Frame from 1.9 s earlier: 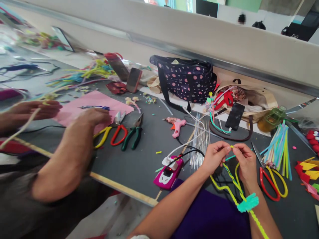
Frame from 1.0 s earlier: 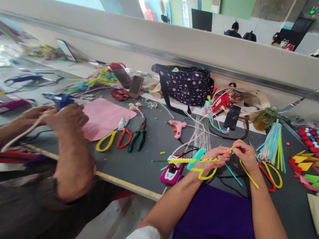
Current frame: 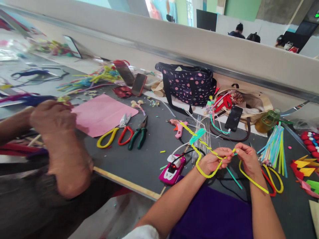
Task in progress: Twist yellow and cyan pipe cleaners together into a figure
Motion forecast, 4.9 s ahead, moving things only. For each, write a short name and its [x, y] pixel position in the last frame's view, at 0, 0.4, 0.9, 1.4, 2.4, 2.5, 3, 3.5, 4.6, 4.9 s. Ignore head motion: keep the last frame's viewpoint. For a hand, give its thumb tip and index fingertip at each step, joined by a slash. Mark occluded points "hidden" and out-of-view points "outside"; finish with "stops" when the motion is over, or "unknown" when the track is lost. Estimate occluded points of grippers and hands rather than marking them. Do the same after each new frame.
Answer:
yellow and cyan pipe cleaner figure: [209, 150] [217, 139] [228, 131] [226, 131] [232, 137] [231, 136] [225, 135] [239, 148] [235, 163] [232, 174]
left hand: [232, 155]/[232, 156] [228, 148]/[233, 148] [228, 148]/[228, 141] [226, 143]/[224, 139] [231, 147]/[229, 147] [233, 150]/[233, 148] [230, 151]/[233, 151] [235, 157]/[234, 158] [235, 155]/[235, 152] [234, 150]/[231, 149]
right hand: [236, 150]/[235, 151] [239, 148]/[239, 147] [246, 146]/[246, 144] [241, 147]/[241, 146] [246, 145]/[245, 146] [244, 146]/[243, 147] [236, 151]/[235, 153] [238, 157]/[238, 158] [236, 155]/[235, 156] [233, 149]/[231, 150]

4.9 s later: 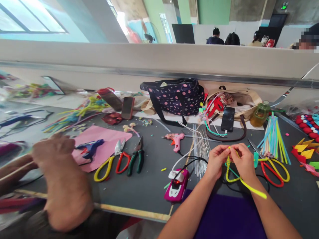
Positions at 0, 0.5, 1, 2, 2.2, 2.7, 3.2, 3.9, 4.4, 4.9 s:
yellow and cyan pipe cleaner figure: [235, 174] [233, 166] [235, 159] [236, 164] [235, 164] [234, 163] stops
left hand: [232, 150]/[230, 150] [225, 145]/[223, 147] [222, 144]/[220, 145] [227, 148]/[226, 150] [228, 149]/[226, 151] [223, 144]/[222, 146] [222, 143]/[221, 146] [223, 143]/[221, 145] [225, 146]/[224, 148] [227, 149]/[226, 151]
right hand: [231, 150]/[230, 151] [235, 149]/[233, 146] [252, 144]/[251, 146] [243, 143]/[241, 151] [243, 143]/[241, 147] [249, 140]/[244, 140] [230, 166]/[227, 158] [243, 147]/[244, 151] [238, 157]/[242, 163] [239, 149]/[236, 148]

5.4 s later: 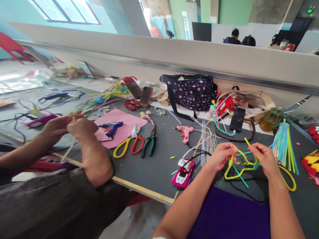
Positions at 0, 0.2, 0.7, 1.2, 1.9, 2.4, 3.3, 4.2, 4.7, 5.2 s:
yellow and cyan pipe cleaner figure: [241, 164] [242, 165] [244, 164] [237, 163] [237, 162] [235, 162] [239, 162] [240, 161] [235, 162] [237, 162]
left hand: [238, 150]/[236, 152] [241, 153]/[238, 155] [241, 153]/[238, 155] [237, 146]/[235, 150] [238, 149]/[236, 151] [238, 147]/[236, 150] [236, 148]/[235, 152] [243, 153]/[242, 157] [238, 152]/[237, 155] [238, 149]/[237, 152]
right hand: [249, 147]/[249, 151] [252, 145]/[251, 148] [270, 141]/[269, 142] [244, 150]/[241, 149] [242, 148]/[238, 150] [242, 149]/[237, 148] [251, 146]/[248, 146] [237, 141]/[234, 141] [232, 142]/[229, 145] [245, 148]/[241, 149]

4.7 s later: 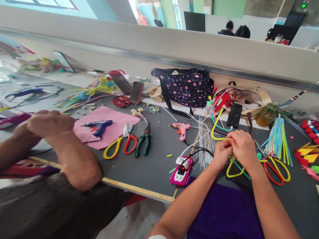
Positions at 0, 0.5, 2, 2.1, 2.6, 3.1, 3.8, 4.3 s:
yellow and cyan pipe cleaner figure: [233, 158] [236, 158] [236, 158] [237, 158] [241, 158] [235, 158] [235, 157] [239, 159]
left hand: [236, 148]/[235, 151] [236, 145]/[236, 147] [233, 144]/[231, 144] [232, 143]/[231, 144] [231, 143]/[230, 144] [231, 142]/[230, 143] [230, 142]/[229, 143] [232, 144]/[230, 144]
right hand: [230, 138]/[227, 141] [243, 144]/[240, 144] [248, 144]/[247, 142] [251, 144]/[249, 141] [260, 141]/[257, 136] [243, 161]/[238, 163] [243, 151]/[239, 149] [254, 139]/[247, 142]

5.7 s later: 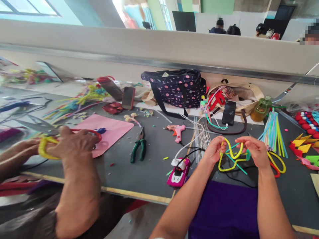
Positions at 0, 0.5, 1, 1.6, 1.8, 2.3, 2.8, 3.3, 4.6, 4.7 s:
yellow and cyan pipe cleaner figure: [232, 155] [230, 155] [232, 154] [234, 155] [235, 156] [235, 152] [233, 151] [232, 150] stops
left hand: [225, 140]/[223, 141] [225, 140]/[223, 141] [226, 141]/[224, 142] [228, 143]/[226, 143] [229, 143]/[226, 145] [224, 140]/[222, 142] [225, 138]/[223, 139] [225, 138]/[224, 139] [229, 138]/[229, 137] [230, 138]/[228, 138]
right hand: [245, 141]/[239, 141] [233, 145]/[231, 140] [238, 139]/[239, 134] [240, 138]/[239, 135] [241, 137]/[238, 134] [267, 124]/[268, 124] [245, 128]/[243, 128] [240, 132]/[239, 134] [241, 129]/[232, 135] [241, 129]/[234, 133]

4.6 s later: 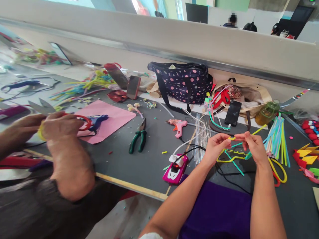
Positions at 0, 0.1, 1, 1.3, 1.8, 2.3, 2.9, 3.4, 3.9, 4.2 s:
yellow and cyan pipe cleaner figure: [234, 152] [234, 152] [231, 145] [232, 142] [237, 137] [250, 145] [249, 151] [250, 156] [251, 157] [249, 159]
left hand: [232, 140]/[231, 139] [233, 141]/[231, 141] [220, 133]/[219, 135] [221, 131]/[218, 134] [220, 131]/[219, 133] [234, 133]/[233, 133] [235, 132]/[233, 134] [235, 132]/[234, 134] [237, 133]/[236, 136] [238, 133]/[236, 136]
right hand: [245, 132]/[235, 137] [245, 133]/[237, 136] [242, 145]/[237, 142] [255, 146]/[247, 145] [269, 147]/[261, 150] [242, 130]/[239, 129] [240, 130]/[239, 132] [238, 133]/[237, 134] stops

